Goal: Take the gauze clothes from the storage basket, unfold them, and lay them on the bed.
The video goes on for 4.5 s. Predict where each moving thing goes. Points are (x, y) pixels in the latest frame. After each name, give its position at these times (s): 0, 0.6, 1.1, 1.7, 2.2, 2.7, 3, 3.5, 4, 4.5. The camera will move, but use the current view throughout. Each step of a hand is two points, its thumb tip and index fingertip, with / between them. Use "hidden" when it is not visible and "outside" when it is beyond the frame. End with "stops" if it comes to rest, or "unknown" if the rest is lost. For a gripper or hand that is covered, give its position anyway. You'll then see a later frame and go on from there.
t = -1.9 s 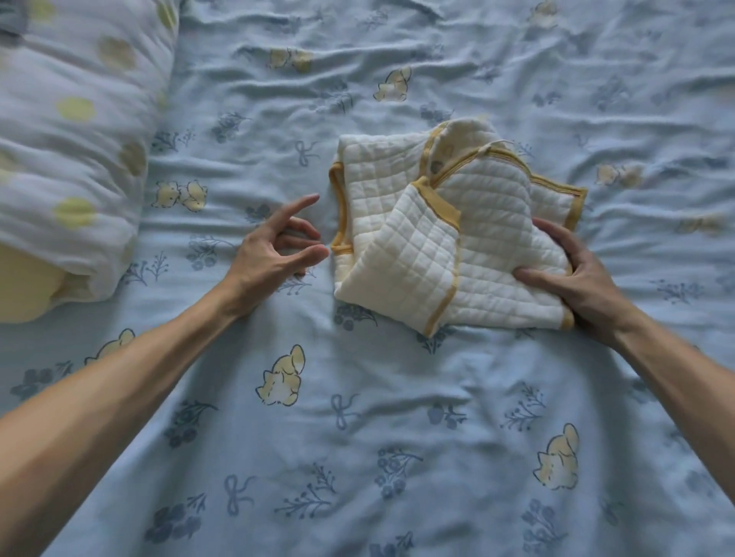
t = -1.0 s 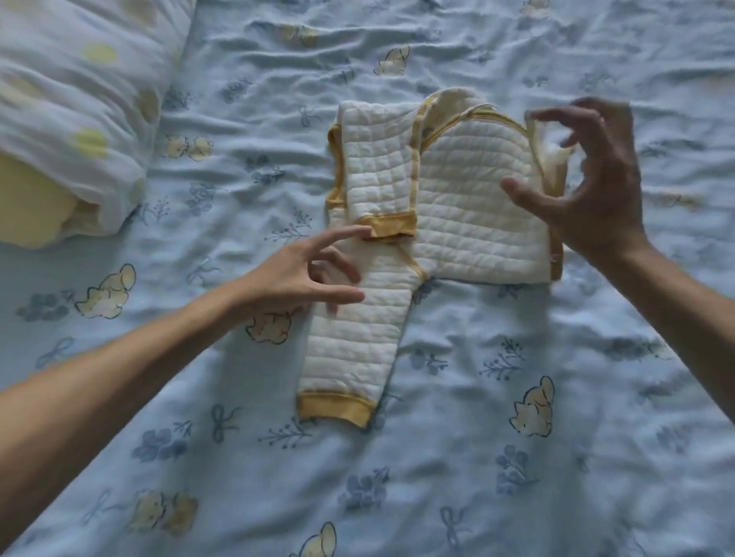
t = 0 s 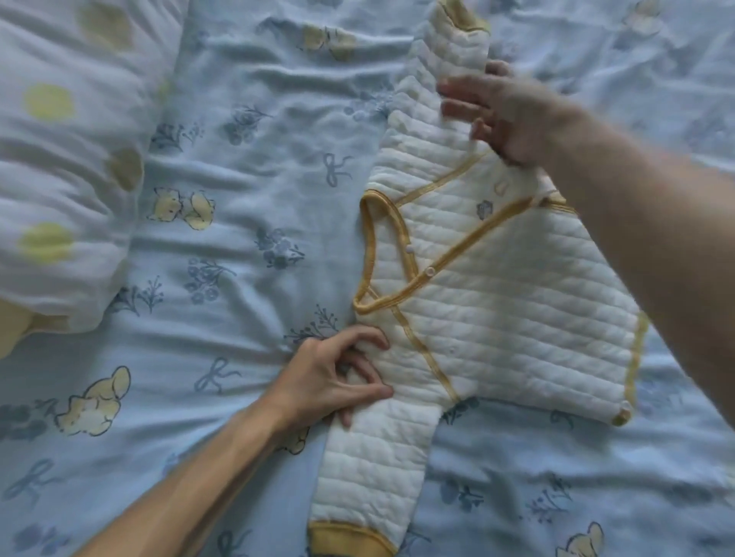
white quilted baby bodysuit with yellow trim: (488, 299) (489, 293) (501, 312) (517, 489) (487, 380) (490, 318) (483, 296) (486, 300) (503, 310) (508, 305)
left hand: (392, 392)/(388, 350) (391, 395)/(386, 348) (394, 375)/(390, 350) (476, 473)/(490, 402) (443, 402)/(451, 331) (435, 381)/(437, 341) (434, 377)/(439, 336) (435, 380)/(443, 339) (439, 388)/(447, 347) (439, 386)/(443, 343)
right hand: (447, 75)/(452, 69) (629, 324)/(628, 258) (674, 305)/(689, 292) outside (626, 405)/(630, 346) (721, 124)/(729, 125) (646, 121)/(652, 110) (583, 312)/(604, 256) (723, 384)/(718, 351) (702, 295)/(692, 283)

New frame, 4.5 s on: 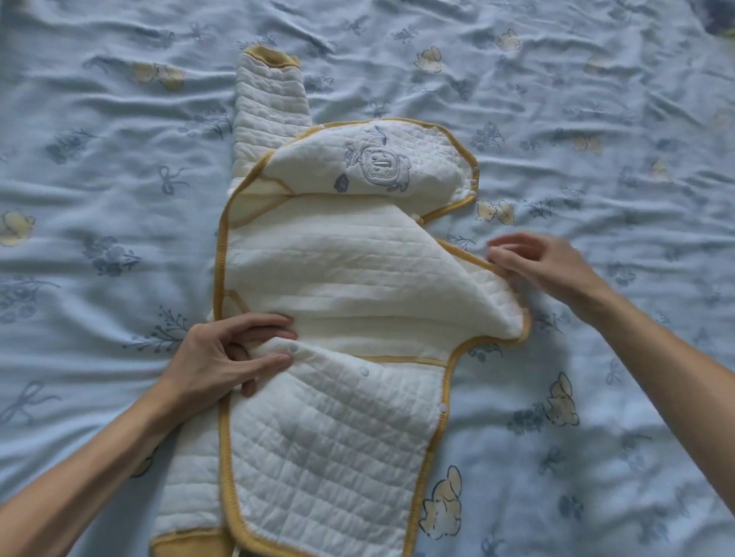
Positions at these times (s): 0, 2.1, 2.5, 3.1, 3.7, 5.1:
white quilted baby bodysuit with yellow trim: (345, 281) (352, 302) (368, 332) (370, 397) (341, 357) (289, 256)
left hand: (288, 364)/(291, 324) (255, 530)/(218, 455) (193, 535)/(195, 517) (23, 285)/(30, 137) (282, 339)/(270, 249) (219, 200)/(214, 142)
right hand: (488, 250)/(484, 243) (301, 226)/(267, 203) (339, 220)/(347, 204) (509, 239)/(503, 151) (411, 319)/(404, 258) (349, 215)/(366, 152)

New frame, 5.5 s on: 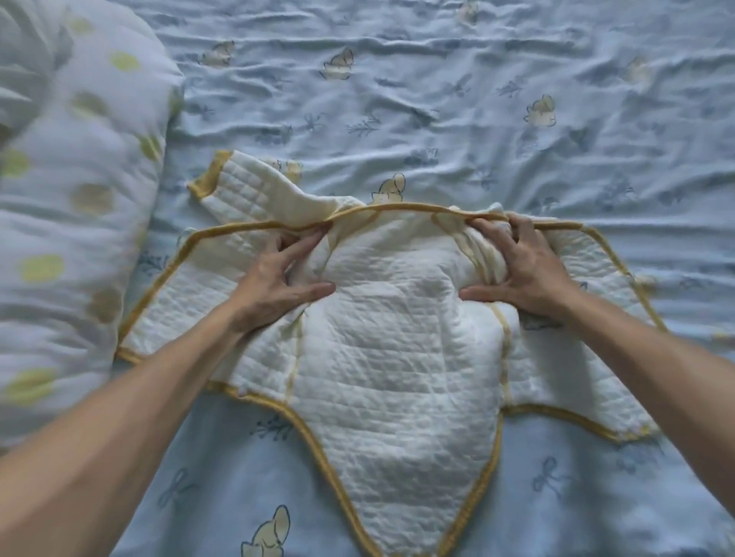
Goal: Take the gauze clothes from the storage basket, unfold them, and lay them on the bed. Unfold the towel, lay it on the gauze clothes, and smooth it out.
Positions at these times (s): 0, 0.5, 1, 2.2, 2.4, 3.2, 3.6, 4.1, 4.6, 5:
white quilted baby bodysuit with yellow trim: (396, 339) (392, 322) (383, 339) (390, 324) (392, 325) (400, 322) (390, 311) (383, 305) stops
left hand: (336, 288)/(326, 229) (313, 355)/(266, 289) (294, 383)/(297, 335) (363, 424)/(349, 290) (365, 422)/(346, 298) (361, 399)/(344, 312) (362, 400)/(346, 311) (360, 429)/(359, 347) outside outside
right hand: (461, 290)/(472, 220) (493, 377)/(546, 338) (507, 410)/(490, 371) (433, 427)/(437, 315) (429, 420)/(438, 313) (425, 399)/(443, 324) (426, 397)/(442, 320) (431, 407)/(438, 317) outside outside

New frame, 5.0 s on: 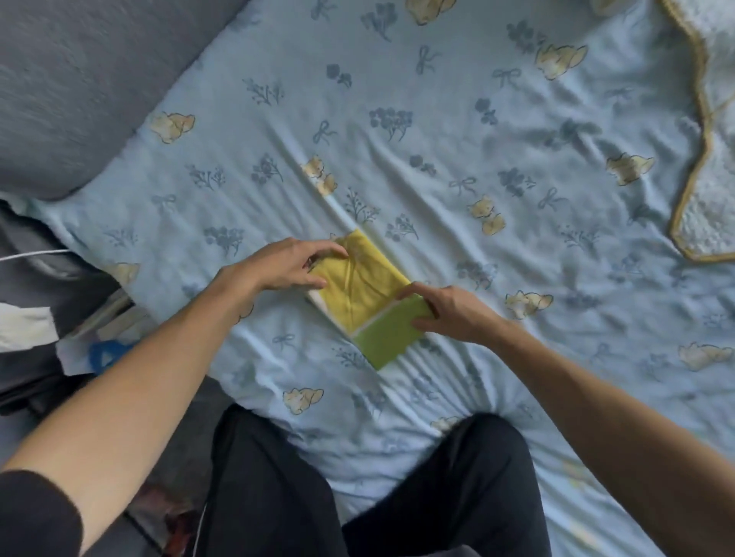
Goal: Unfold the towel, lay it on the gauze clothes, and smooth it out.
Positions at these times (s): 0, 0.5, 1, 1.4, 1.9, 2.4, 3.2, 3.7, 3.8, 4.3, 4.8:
green and yellow cartoon towel: (370, 299) (541, 250) (628, 218) (607, 224) (609, 240) (649, 217) (685, 202) (695, 198) (697, 196) (675, 201) (696, 204)
left hand: (329, 284)/(347, 249) (538, 218)/(591, 175) (670, 188)/(724, 149) (697, 182)/(707, 153) (674, 185)/(726, 149) (674, 186)/(728, 147) (647, 203)/(686, 171) (667, 183)/(681, 174) (673, 172)/(681, 168) outside outside
right hand: (412, 321)/(399, 295) (653, 280)/(630, 249) outside (730, 233)/outside outside outside (700, 274)/(734, 259) outside outside outside outside

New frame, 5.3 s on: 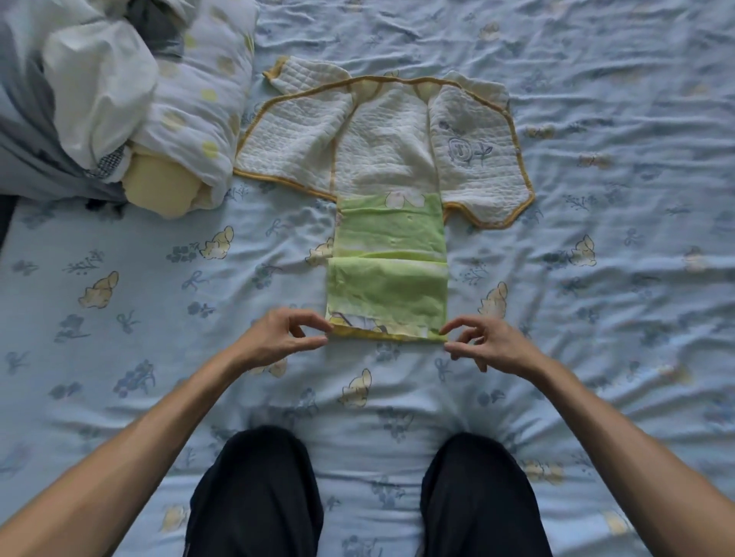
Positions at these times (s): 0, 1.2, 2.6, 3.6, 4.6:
green and yellow cartoon towel: (388, 266) (391, 270) (391, 270) (393, 348) (389, 341)
left hand: (327, 342)/(334, 334) (354, 304)/(335, 276) (353, 308)/(345, 292) (355, 489)/(359, 460) (369, 467)/(375, 455)
right hand: (443, 345)/(440, 336) (428, 304)/(422, 298) (430, 318)/(429, 306) (426, 502)/(420, 489) (460, 525)/(438, 486)

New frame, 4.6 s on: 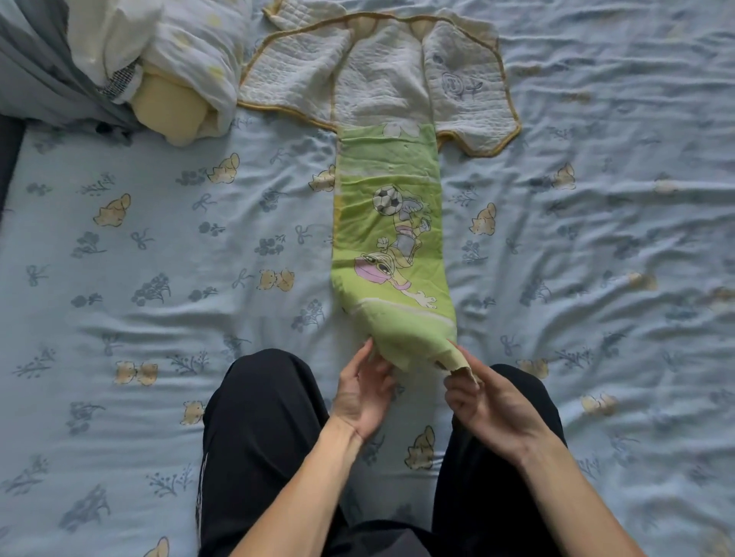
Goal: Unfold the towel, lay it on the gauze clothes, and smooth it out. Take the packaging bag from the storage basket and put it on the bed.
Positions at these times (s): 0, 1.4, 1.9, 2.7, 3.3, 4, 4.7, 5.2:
left hand: (376, 342)/(381, 335) (361, 271)/(357, 191) (368, 267)/(354, 191) (366, 271)/(360, 210) unknown
right hand: (456, 359)/(437, 345) (404, 270)/(409, 197) (395, 263)/(405, 195) (392, 266)/(413, 199) unknown

